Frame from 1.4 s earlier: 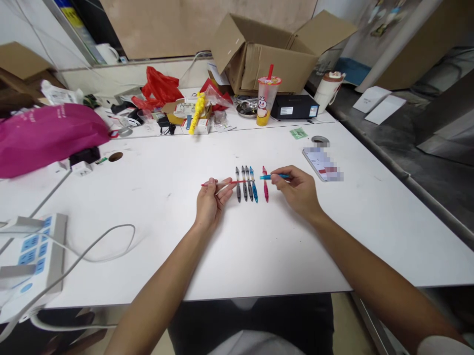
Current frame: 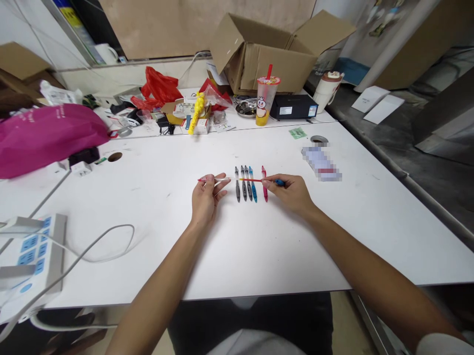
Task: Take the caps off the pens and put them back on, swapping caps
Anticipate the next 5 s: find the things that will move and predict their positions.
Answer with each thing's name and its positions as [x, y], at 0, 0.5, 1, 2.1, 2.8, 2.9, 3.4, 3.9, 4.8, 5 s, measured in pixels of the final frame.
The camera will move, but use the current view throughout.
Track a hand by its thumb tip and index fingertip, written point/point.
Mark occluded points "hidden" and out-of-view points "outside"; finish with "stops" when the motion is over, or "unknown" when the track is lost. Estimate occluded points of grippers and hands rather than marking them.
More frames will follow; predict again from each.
pink pen with blue grip: [216, 179] [232, 185] [224, 183] [240, 190] [239, 190] [239, 190] [234, 192] [240, 189] [259, 181] [259, 181]
left hand: [212, 172]/[216, 178] [228, 177]/[228, 183] [219, 174]/[220, 180] [234, 182]/[231, 184] [231, 180]/[229, 184] [231, 181]/[228, 185] [225, 179]/[215, 175] [232, 181]/[223, 170] [225, 182]/[229, 186] [225, 181]/[228, 186]
right hand: [263, 182]/[262, 184] [259, 185]/[258, 195] [263, 182]/[260, 184] [253, 195]/[253, 193] [252, 195]/[250, 196] [251, 196]/[251, 199] [255, 189]/[254, 194] [248, 208]/[263, 220] [257, 203]/[250, 186] [257, 199]/[251, 189]

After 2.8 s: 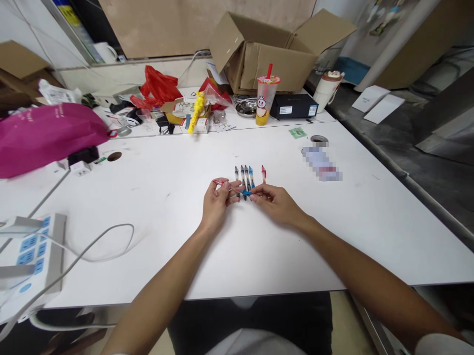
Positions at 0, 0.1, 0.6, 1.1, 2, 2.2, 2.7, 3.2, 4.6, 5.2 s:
pink pen with blue grip: [238, 190] [238, 190] [234, 192] [239, 189] [259, 181] stops
blue pen: [252, 180] [252, 180] [252, 180] [252, 180] [252, 180] [252, 180] [252, 180] [252, 180] [251, 182] [241, 184]
left hand: [231, 180]/[228, 184] [231, 181]/[228, 185] [225, 179]/[214, 175] [231, 181]/[222, 170] [224, 182]/[228, 186] [224, 181]/[228, 186] [224, 181]/[227, 186] [224, 181]/[227, 185] [223, 180]/[227, 184] [224, 176]/[228, 177]
right hand: [251, 195]/[250, 196] [251, 196]/[250, 199] [255, 189]/[253, 194] [247, 208]/[263, 220] [256, 203]/[250, 186] [256, 199]/[250, 189] [257, 201]/[252, 188] [255, 202]/[251, 187] [253, 198]/[249, 191] [257, 193]/[252, 192]

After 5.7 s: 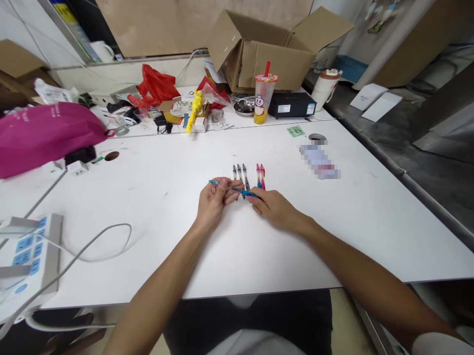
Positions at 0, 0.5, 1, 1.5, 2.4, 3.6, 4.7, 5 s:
blue pen: [236, 190] [234, 189] [235, 191] [225, 186] [222, 185] [225, 186] [234, 188] [234, 187]
left hand: [229, 178]/[230, 183] [227, 177]/[229, 185] [230, 179]/[228, 186] [215, 174]/[223, 184] [217, 173]/[219, 182] [212, 173]/[218, 183] [233, 182]/[228, 183] [231, 181]/[229, 184]
right hand: [247, 197]/[252, 207] [250, 193]/[248, 192] [248, 195]/[246, 190] [256, 187]/[255, 184] [254, 187]/[254, 192] [259, 183]/[256, 192] [250, 193]/[250, 192] [251, 191]/[253, 197]

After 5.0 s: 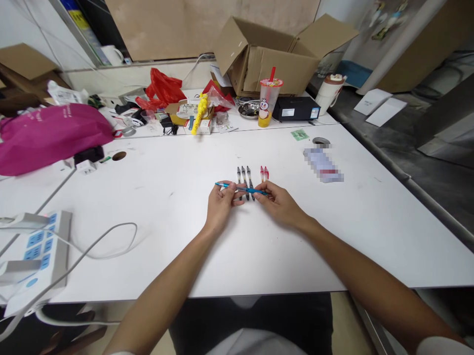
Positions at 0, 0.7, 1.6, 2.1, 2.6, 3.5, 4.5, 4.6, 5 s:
blue pen: [238, 188] [238, 190] [256, 181] stops
left hand: [236, 182]/[233, 185] [236, 183]/[230, 181] [231, 180]/[229, 175] [233, 183]/[236, 184] [232, 183]/[235, 185] [230, 183]/[234, 184] [229, 183]/[234, 184] [230, 183]/[234, 183] [228, 177]/[232, 180]
right hand: [255, 193]/[257, 199] [256, 192]/[255, 208] [254, 197]/[270, 211] [254, 192]/[268, 207] [254, 201]/[249, 193] [259, 202]/[255, 188] [257, 193]/[251, 189] [261, 188]/[253, 184] [263, 191]/[254, 190]

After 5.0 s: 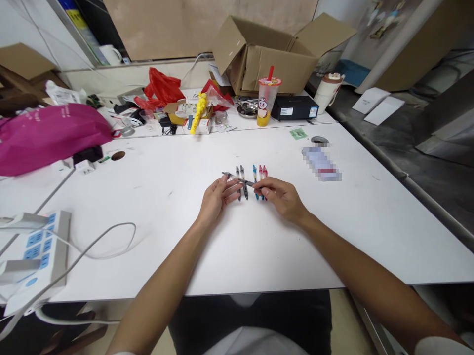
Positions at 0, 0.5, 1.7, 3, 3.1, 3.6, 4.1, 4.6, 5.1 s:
black pen: [241, 180] [236, 188] [238, 187] [221, 182] [222, 182] [230, 187] [208, 178] [232, 186] [231, 186]
left hand: [226, 176]/[231, 179] [233, 179]/[232, 182] [230, 178]/[234, 186] [207, 173]/[214, 182] [210, 173]/[216, 183] [225, 175]/[227, 184] [204, 169]/[211, 178] [223, 175]/[226, 183] [222, 175]/[225, 183]
right hand: [261, 189]/[253, 189] [252, 192]/[245, 202] [254, 191]/[252, 191] [273, 176]/[270, 173] [267, 180]/[263, 177] [252, 191]/[251, 191] [264, 181]/[263, 183] [256, 187]/[252, 187] [255, 194]/[250, 189]

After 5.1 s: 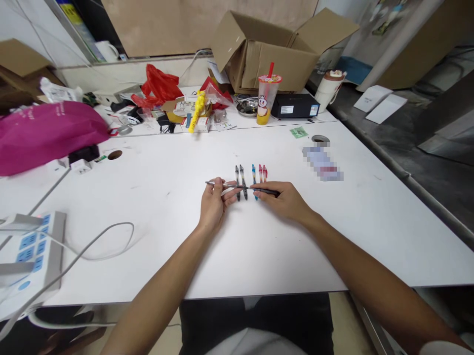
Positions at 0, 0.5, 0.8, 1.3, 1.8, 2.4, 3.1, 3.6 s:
black pen: [230, 186] [237, 188] [237, 187] [238, 189] [236, 188] [236, 189] [234, 195] [236, 190]
left hand: [221, 176]/[224, 183] [231, 179]/[232, 179] [230, 179]/[227, 182] [231, 179]/[227, 184] [230, 179]/[228, 183] [231, 180]/[228, 184] [231, 180]/[221, 174] [234, 180]/[224, 168]
right hand: [255, 194]/[249, 189] [254, 189]/[254, 200] [255, 189]/[252, 192] [250, 195]/[251, 195] [249, 195]/[250, 198] [247, 197]/[248, 203] [256, 186]/[247, 192] [243, 210]/[258, 220]

